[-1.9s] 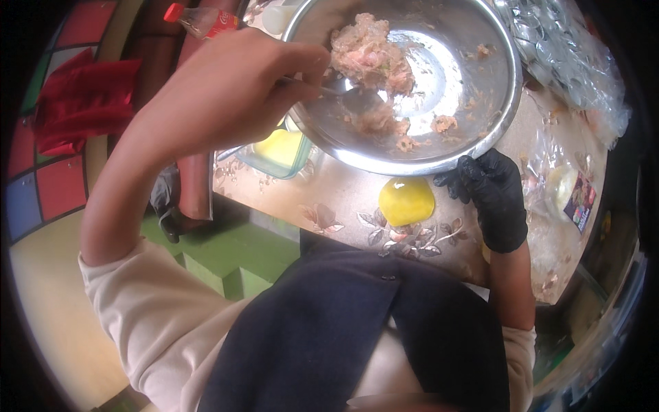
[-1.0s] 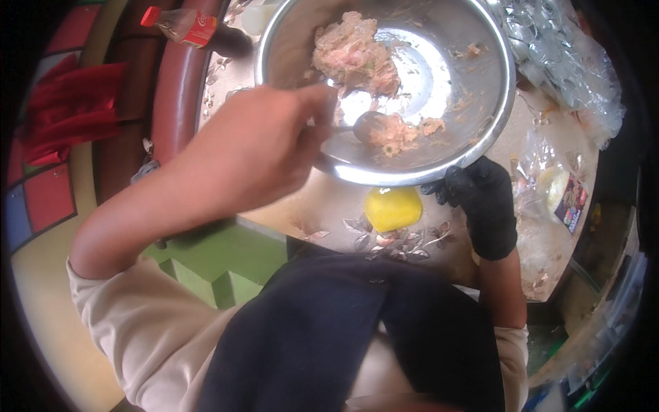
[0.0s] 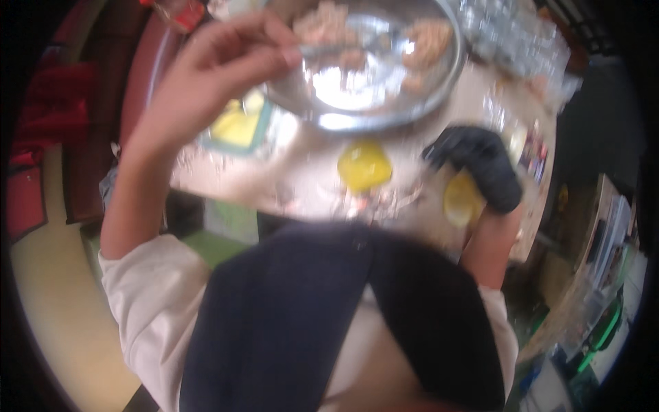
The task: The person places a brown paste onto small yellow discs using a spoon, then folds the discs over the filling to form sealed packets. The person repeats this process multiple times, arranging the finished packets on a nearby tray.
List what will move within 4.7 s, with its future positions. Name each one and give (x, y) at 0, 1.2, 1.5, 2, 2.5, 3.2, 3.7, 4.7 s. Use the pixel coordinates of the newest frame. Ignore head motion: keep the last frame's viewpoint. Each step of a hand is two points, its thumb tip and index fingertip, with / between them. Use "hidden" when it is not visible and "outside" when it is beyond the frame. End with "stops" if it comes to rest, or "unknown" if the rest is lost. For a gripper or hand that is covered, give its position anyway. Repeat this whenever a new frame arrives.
metal spoon with dark-looking handle: (345, 46) (299, 183) (298, 180) (299, 185) (289, 177) (304, 164) (293, 157) (207, 123)
dollop of brown paste: (426, 41) (357, 173) (358, 169) (365, 161) (360, 162) (366, 157) (362, 151) (366, 158)
left hand: (292, 60)/(290, 59) (271, 184)/(258, 187) (274, 179)/(259, 182) (274, 181)/(259, 180) (269, 177)/(258, 166) (272, 186)/(273, 174) (264, 186)/(268, 173) (208, 127)/(199, 112)
right hand: (444, 144)/(431, 149) (349, 202)/(360, 164) (346, 207)/(348, 174) (347, 194)/(356, 163) (376, 175)/(386, 147) (366, 167)/(389, 149) (369, 163)/(386, 146) (368, 170)/(380, 143)

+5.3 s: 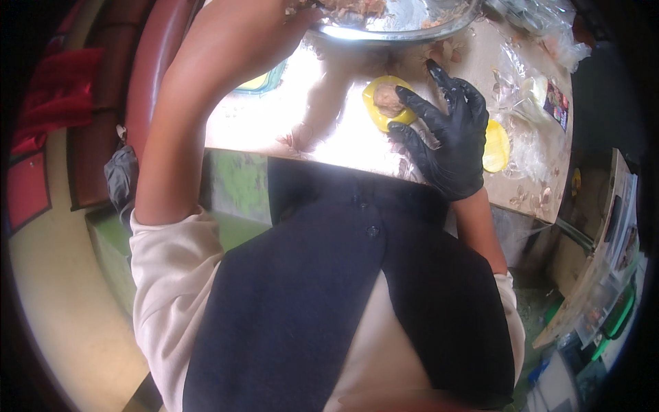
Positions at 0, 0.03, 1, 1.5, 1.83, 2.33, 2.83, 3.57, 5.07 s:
metal spoon with dark-looking handle: (307, 6) (306, 8) (289, 18) stops
left hand: (309, 17)/outside (309, 21)/outside (376, 88)/(367, 85) (375, 87)/(371, 84) (372, 87)/(369, 85) (371, 87)/(368, 85) (374, 87)/(368, 84) (367, 97)/(375, 91) (373, 101)/(374, 88)
right hand: (399, 120)/(410, 85) (403, 118)/(413, 84) (418, 85)/(417, 80) (394, 117)/(402, 71) (396, 117)/(400, 79) (401, 105)/(413, 73) (428, 112)/(418, 89) (425, 114)/(415, 83) (400, 112)/(398, 82)

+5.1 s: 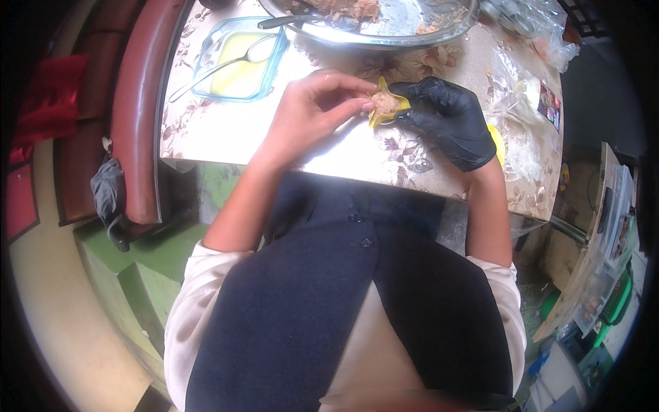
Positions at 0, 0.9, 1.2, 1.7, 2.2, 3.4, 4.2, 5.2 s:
left hand: (368, 108)/(369, 95) (358, 116)/(359, 84) (360, 113)/(360, 82) (356, 112)/(355, 80) (354, 109)/(355, 79) (360, 106)/(357, 74) (348, 102)/(345, 79) (367, 125)/(360, 96)
right hand: (397, 119)/(393, 88) (384, 126)/(389, 74) (393, 125)/(395, 73) (398, 124)/(397, 77) (405, 121)/(399, 81) (388, 126)/(386, 78) (384, 138)/(379, 109) (389, 131)/(393, 108)

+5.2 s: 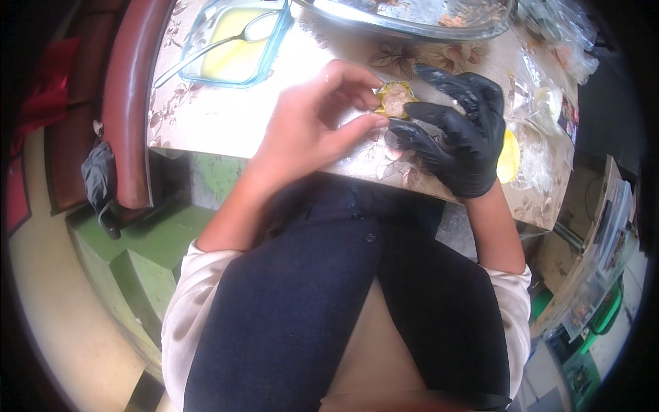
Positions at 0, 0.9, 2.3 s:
left hand: (379, 119)/(374, 86) (375, 97)/(371, 69) (381, 109)/(377, 83)
right hand: (402, 128)/(410, 104) (409, 120)/(419, 71) (399, 122)/(404, 69)

